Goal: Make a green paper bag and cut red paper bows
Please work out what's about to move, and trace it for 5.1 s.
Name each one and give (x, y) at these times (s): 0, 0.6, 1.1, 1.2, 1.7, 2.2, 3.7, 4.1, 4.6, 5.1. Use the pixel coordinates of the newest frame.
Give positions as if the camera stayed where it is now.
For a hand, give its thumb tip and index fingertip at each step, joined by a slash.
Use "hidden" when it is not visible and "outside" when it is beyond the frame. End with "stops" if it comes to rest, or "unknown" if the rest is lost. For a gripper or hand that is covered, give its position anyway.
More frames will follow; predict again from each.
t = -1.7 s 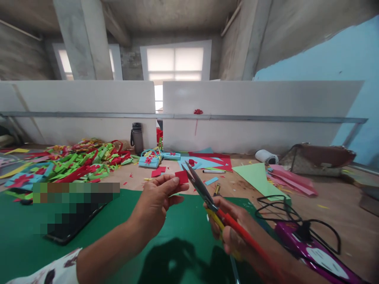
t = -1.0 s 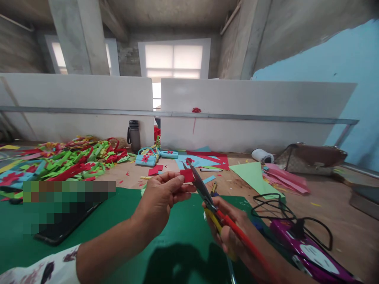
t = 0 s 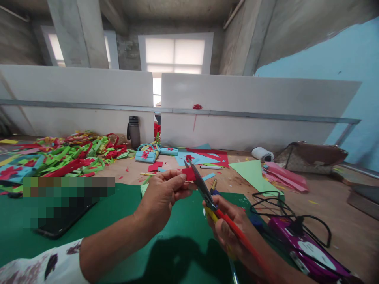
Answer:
scissors with red and yellow handles: (215, 209) (215, 210) (215, 209) (215, 209) (215, 210) (216, 210) (212, 213) stops
small folded red paper piece: (188, 174) (188, 175) (188, 174) (188, 174) (189, 175) (189, 175) (181, 179) (179, 180) (178, 181) (176, 182)
left hand: (191, 175)/(187, 178) (190, 174)/(188, 177) (192, 175)/(187, 178) (191, 174)/(186, 177) (191, 175)/(186, 178) (191, 175)/(185, 176) (183, 175)/(179, 180) (181, 175)/(177, 181) stops
right hand: (215, 221)/(207, 213) (215, 220)/(206, 213) (213, 219)/(204, 211) (213, 220)/(204, 211) (213, 219)/(204, 213) (215, 221)/(207, 215) (213, 224)/(205, 220) (212, 223)/(205, 221) (211, 225)/(206, 223) (209, 227)/(206, 225)

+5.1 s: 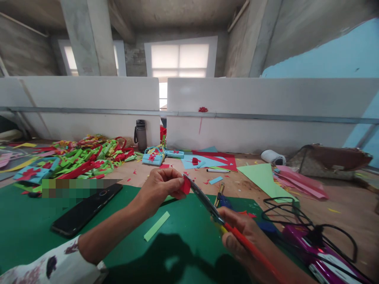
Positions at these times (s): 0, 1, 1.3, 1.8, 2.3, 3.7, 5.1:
scissors with red and yellow handles: (221, 222) (224, 220) (225, 219) (226, 219) (229, 221) stops
small folded red paper piece: (185, 185) (190, 177) (193, 178) (193, 177) (194, 176) (197, 182) (196, 182)
left hand: (188, 180)/(185, 185) (192, 176)/(187, 181) (195, 176)/(192, 179) (194, 175)/(192, 180) (193, 174)/(189, 179) (199, 179)/(195, 183) (198, 180)/(195, 184)

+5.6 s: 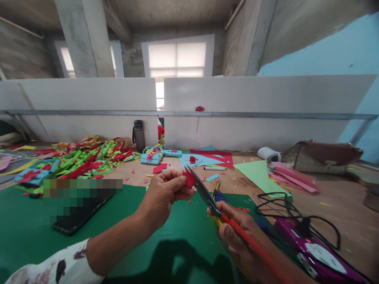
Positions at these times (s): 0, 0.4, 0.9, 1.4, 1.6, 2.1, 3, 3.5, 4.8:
scissors with red and yellow handles: (219, 214) (218, 214) (217, 216) (217, 217) (217, 217) (216, 218) (216, 218) (217, 210) (184, 199)
small folded red paper piece: (189, 179) (187, 180) (185, 182) (183, 182) (182, 182) (181, 183) (179, 185) (180, 182) (192, 206)
left hand: (190, 176)/(185, 181) (189, 177)/(183, 181) (186, 179)/(180, 181) (184, 177)/(181, 182) (183, 177)/(182, 183) (182, 177)/(181, 183) (184, 178)/(180, 185) (182, 177)/(179, 182) (192, 201)/(189, 197)
right hand: (220, 220)/(211, 220) (219, 223)/(211, 223) (219, 225)/(212, 225) (216, 228)/(212, 226) (216, 228)/(213, 228) (216, 231)/(213, 230) (210, 237)/(214, 232) (211, 219)/(212, 219) (194, 207)/(191, 205)

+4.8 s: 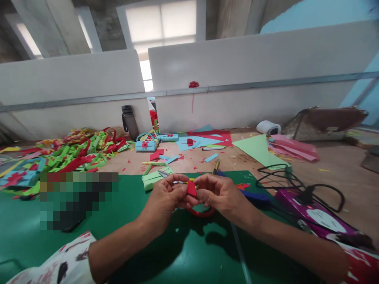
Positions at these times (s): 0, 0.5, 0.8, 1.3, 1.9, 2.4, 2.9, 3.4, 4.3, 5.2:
left hand: (191, 185)/(187, 181) (195, 189)/(192, 183) (197, 191)/(194, 184) (203, 201)/(204, 186) (206, 203)/(205, 185) (207, 207)/(208, 187) (203, 206)/(209, 187) (198, 196)/(198, 186) (192, 184)/(198, 196) (196, 190)/(196, 190)
right hand: (193, 191)/(191, 189) (194, 195)/(191, 193) (193, 193)/(192, 195) (194, 193)/(190, 188) (195, 193)/(194, 192) (196, 195)/(193, 193) (198, 197)/(194, 193) (202, 196)/(196, 193) (201, 194)/(196, 196) (194, 198)/(193, 198)

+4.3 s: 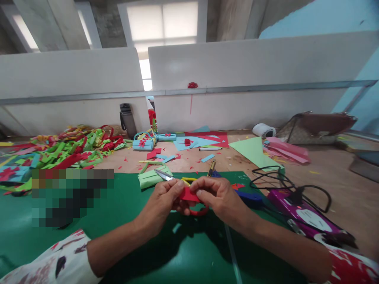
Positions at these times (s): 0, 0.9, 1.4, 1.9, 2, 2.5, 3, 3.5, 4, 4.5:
small folded red paper piece: (188, 195) (190, 191) (188, 194) (190, 195) (190, 196) (191, 199) (193, 197) (192, 193) (192, 201) (193, 201)
left hand: (188, 182)/(193, 194) (192, 188)/(191, 188) (188, 186)/(193, 192) (190, 190)/(193, 181) (191, 193)/(193, 181) (192, 198)/(195, 183) (192, 194)/(194, 182) (197, 195)/(194, 188) (201, 200)/(198, 203) (199, 200)/(197, 201)
right hand: (196, 192)/(191, 194) (189, 196)/(188, 196) (189, 201)/(190, 204) (187, 205)/(195, 204) (187, 205)/(195, 203) (186, 199)/(194, 204) (190, 193)/(196, 205) (198, 185)/(198, 192) (196, 190)/(197, 197) (193, 191)/(198, 201)

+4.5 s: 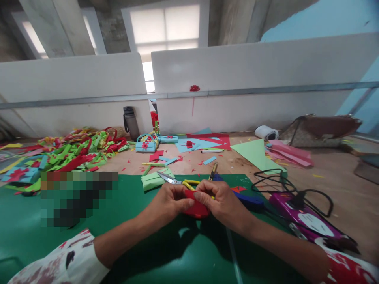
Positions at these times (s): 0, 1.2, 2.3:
scissors with red and yellow handles: (182, 184) (204, 169) (219, 191)
small folded red paper piece: (195, 204) (168, 167) (175, 162)
left hand: (200, 203)/(198, 204) (169, 167)/(166, 166) (175, 161)/(175, 161)
right hand: (194, 194)/(200, 203) (201, 182)/(200, 167) (223, 211)/(213, 202)

